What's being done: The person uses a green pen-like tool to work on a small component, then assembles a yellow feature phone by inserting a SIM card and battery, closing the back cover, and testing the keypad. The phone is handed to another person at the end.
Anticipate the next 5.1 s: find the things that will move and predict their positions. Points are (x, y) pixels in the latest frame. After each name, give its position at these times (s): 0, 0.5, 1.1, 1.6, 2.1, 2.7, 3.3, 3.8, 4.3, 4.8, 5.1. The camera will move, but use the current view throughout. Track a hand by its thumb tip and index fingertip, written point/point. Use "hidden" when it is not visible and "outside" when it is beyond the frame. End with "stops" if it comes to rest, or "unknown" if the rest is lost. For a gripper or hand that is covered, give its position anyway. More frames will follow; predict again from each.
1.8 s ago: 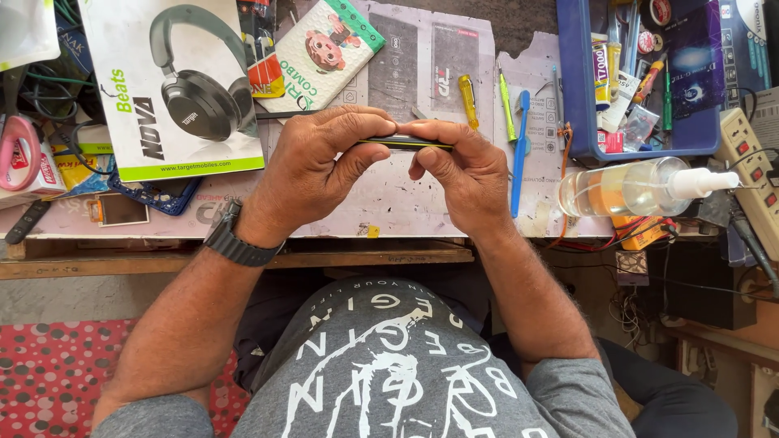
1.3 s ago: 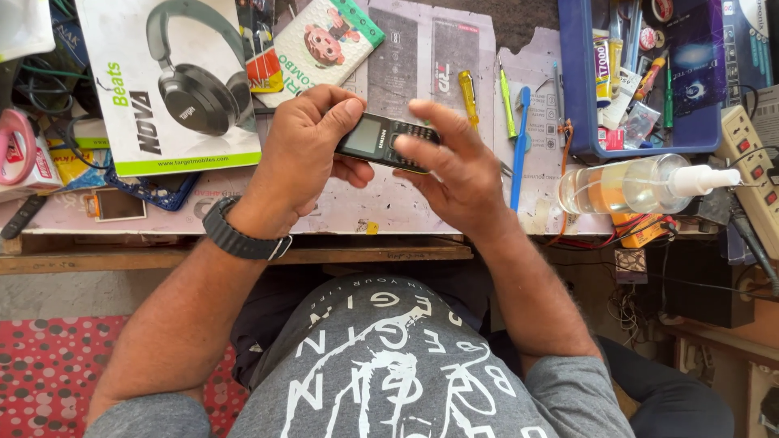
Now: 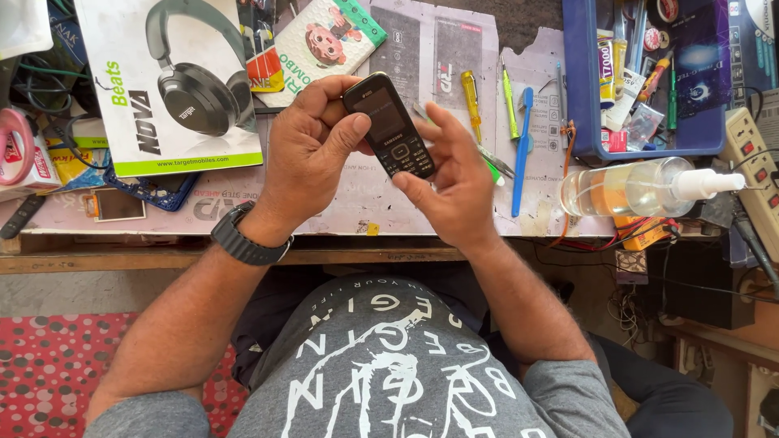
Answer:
black and yellow feature phone: (389, 127) (389, 105) (387, 43) (372, 87) (372, 79) (373, 77) (374, 72) (378, 71) stops
left hand: (362, 116)/(365, 81) (364, 93)/(372, 42) (360, 44)/outside (352, 83)/(361, 9) (353, 78)/(359, 3) (353, 94)/(352, 1) (357, 89)/outside (360, 88)/outside stops
right hand: (399, 176)/(432, 108) (407, 140)/(387, 119) (388, 86)/(373, 39) (379, 126)/(360, 83) (385, 129)/(359, 84) (388, 122)/(364, 86) (396, 120)/(366, 83) (398, 120)/(370, 77) stops

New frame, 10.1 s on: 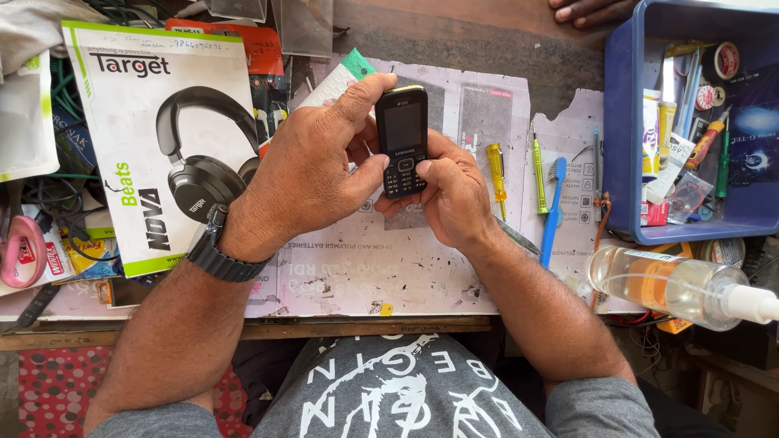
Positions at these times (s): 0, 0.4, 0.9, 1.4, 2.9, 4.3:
right hand: (428, 170)/(389, 138) (425, 172)/(389, 141) (428, 173)/(390, 138) (426, 175)/(389, 139) (416, 189)/(392, 138) (418, 183)/(388, 137)

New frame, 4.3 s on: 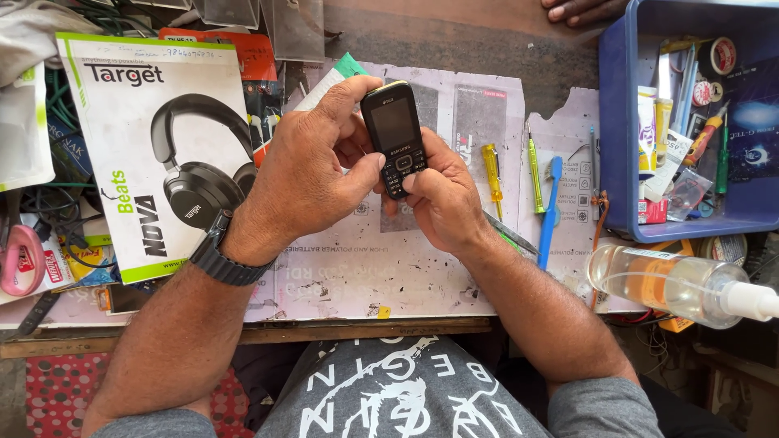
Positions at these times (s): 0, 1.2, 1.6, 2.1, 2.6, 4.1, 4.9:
black and yellow feature phone: (396, 139) (395, 139) (396, 141) (397, 142) (396, 143) outside outside
left hand: (373, 158)/(376, 81) (373, 158)/(380, 77) (375, 160)/(383, 77) (376, 159)/(384, 81) (374, 160)/(384, 85) outside outside
right hand: (414, 185)/(384, 140) (424, 178)/(382, 142) (425, 179)/(380, 144) (424, 174)/(381, 142) (427, 172)/(383, 143) (398, 67)/(348, 85) (314, 151)/(321, 128)

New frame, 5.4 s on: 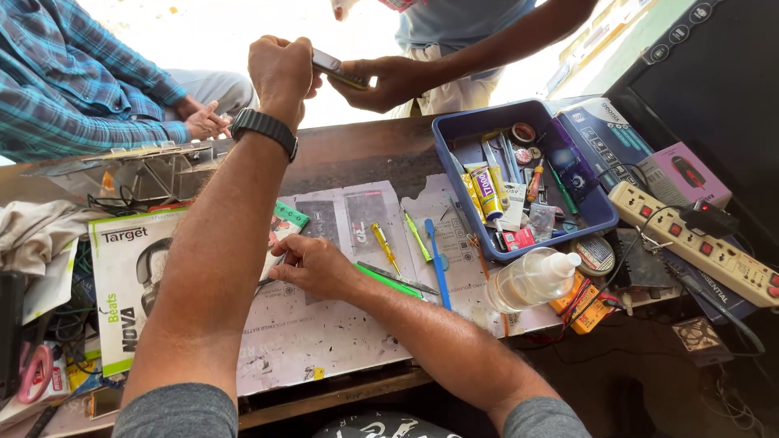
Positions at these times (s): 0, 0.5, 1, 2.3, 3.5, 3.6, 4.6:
yellow screwdriver: (385, 247) (385, 247) hidden (467, 214) (435, 264) (446, 257) (396, 239)
blue toothbrush: (438, 264) (438, 264) (438, 264) (438, 264) (422, 260) (433, 254) (391, 233)
green utility knife: (389, 281) (389, 281) (389, 281) (389, 281) (389, 281) (389, 281) (361, 258)
metal tweezers: (398, 277) (398, 277) (398, 277) (398, 277) hidden hidden (378, 285)
left hand: (306, 38)/(307, 44) (292, 44)/(303, 73) (316, 260)/(307, 250) (344, 229)/(350, 232) (345, 223)/(348, 225) (344, 221)/(347, 224) (365, 239)/(376, 246)
right hand: (273, 273)/(277, 255) (276, 272)/(281, 253) (325, 220)/(325, 207) (479, 230)/(492, 233) (435, 275)/(441, 258) (446, 271)/(460, 270) (377, 246)/(385, 254)

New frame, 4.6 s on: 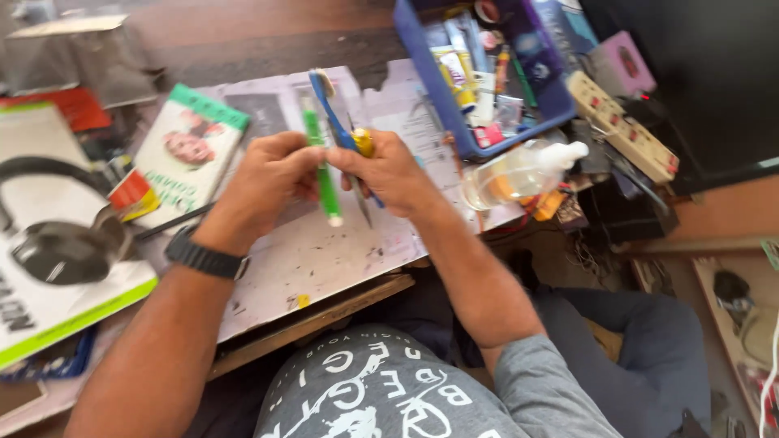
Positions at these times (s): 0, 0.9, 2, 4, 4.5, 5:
yellow screwdriver: (363, 142) (509, 65) hidden hidden hidden hidden
blue toothbrush: (346, 136) (508, 76) (453, 73) hidden hidden hidden
green utility knife: (323, 168) (300, 130) (311, 118) hidden hidden hidden
white and green cartoon combo packet: (185, 155) (185, 155) (185, 155) (203, 86) hidden hidden
left hand: (318, 145)/(329, 153) (295, 142)/(309, 146) (319, 149)/(325, 122) (165, 180)/(111, 161) (255, 271)/(241, 278) (244, 250)/(232, 236)
right hand: (332, 153)/(340, 161) (502, 90)/(503, 90) (329, 155)/(333, 140) (241, 51)/(238, 28) unknown

